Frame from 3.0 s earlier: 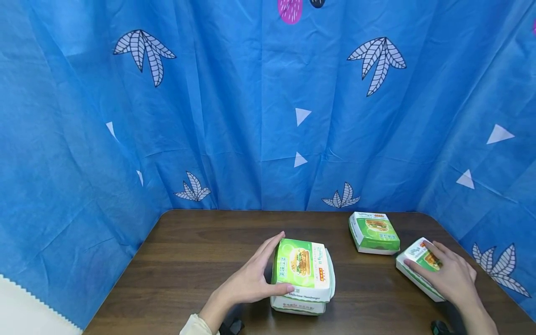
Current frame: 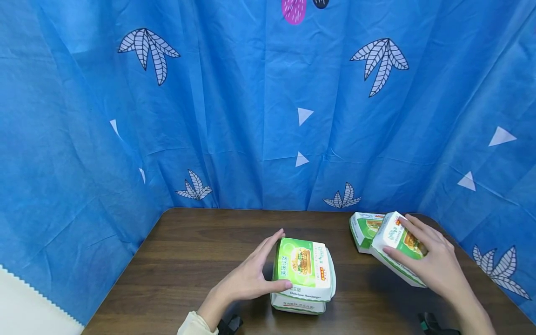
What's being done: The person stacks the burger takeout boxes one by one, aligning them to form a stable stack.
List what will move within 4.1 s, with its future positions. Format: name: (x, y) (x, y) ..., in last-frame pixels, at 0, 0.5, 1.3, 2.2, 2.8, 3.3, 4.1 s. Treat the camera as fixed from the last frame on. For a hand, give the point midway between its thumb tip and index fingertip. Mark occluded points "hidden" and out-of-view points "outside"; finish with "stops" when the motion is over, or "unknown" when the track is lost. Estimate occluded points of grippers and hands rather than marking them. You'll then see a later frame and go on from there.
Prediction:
green and white burger box: (404, 248) (398, 247) (387, 248) (363, 246) (339, 245) (318, 248) (304, 252)
right hand: (396, 233) (389, 233) (381, 236) (352, 237) (328, 237) (304, 242) (291, 249)

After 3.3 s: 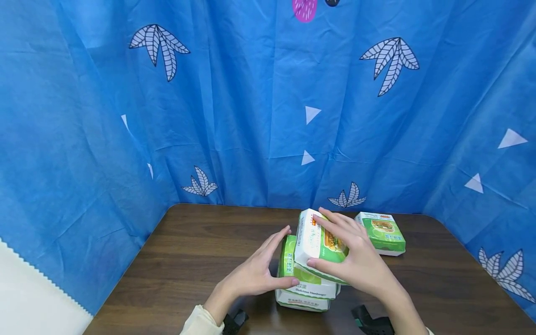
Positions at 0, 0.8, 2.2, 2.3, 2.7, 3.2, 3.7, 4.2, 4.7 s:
green and white burger box: (325, 247) (311, 250) stops
left hand: (295, 254) (293, 253) (291, 243) (292, 240) (296, 230) (300, 232) (299, 234) (300, 239) (302, 240)
right hand: (311, 240) (298, 246) (292, 249) (292, 248) (292, 250) (293, 249) (292, 249) (290, 249) (309, 226)

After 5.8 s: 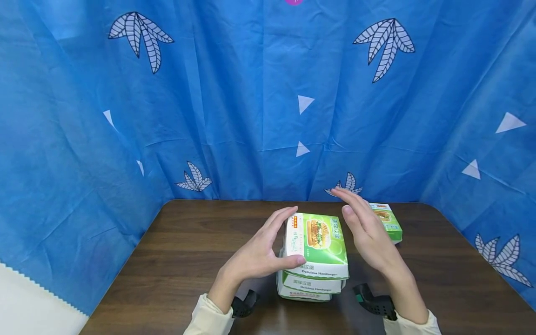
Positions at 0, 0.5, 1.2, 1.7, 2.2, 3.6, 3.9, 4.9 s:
green and white burger box: (384, 221) (384, 221) (384, 221) (384, 221) (384, 221) (371, 222) (372, 223) (372, 213)
right hand: (339, 200) (362, 195) (380, 196) (382, 203) (381, 213) (380, 224) (381, 224) (383, 211)

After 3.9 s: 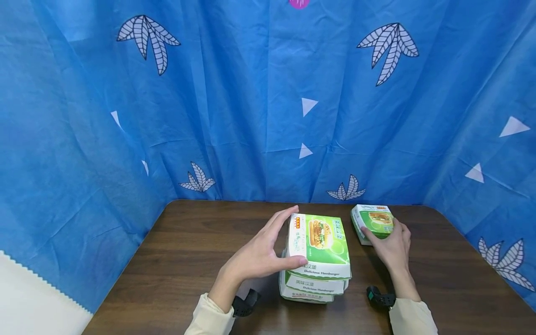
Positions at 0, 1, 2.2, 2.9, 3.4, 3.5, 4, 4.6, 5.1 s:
green and white burger box: (375, 223) (375, 213) (373, 200) (373, 193) (370, 191) (369, 190) (364, 191) (350, 200) (336, 208)
right hand: (384, 226) (385, 213) (385, 200) (385, 195) (383, 193) (382, 193) (377, 196) (366, 204) (357, 211)

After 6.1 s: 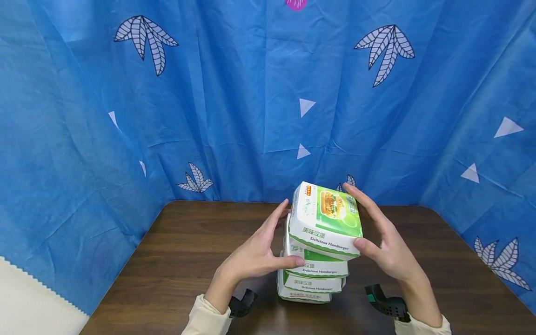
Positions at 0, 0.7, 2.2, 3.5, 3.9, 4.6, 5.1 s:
right hand: (350, 213) (348, 215) (338, 219) (341, 223) stops

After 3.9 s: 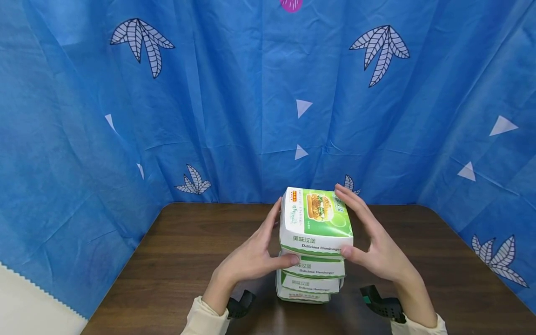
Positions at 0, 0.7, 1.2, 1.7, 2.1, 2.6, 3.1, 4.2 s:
right hand: (337, 221) (339, 220) (339, 221) (339, 224) (340, 227) (340, 231) (337, 229) (346, 246)

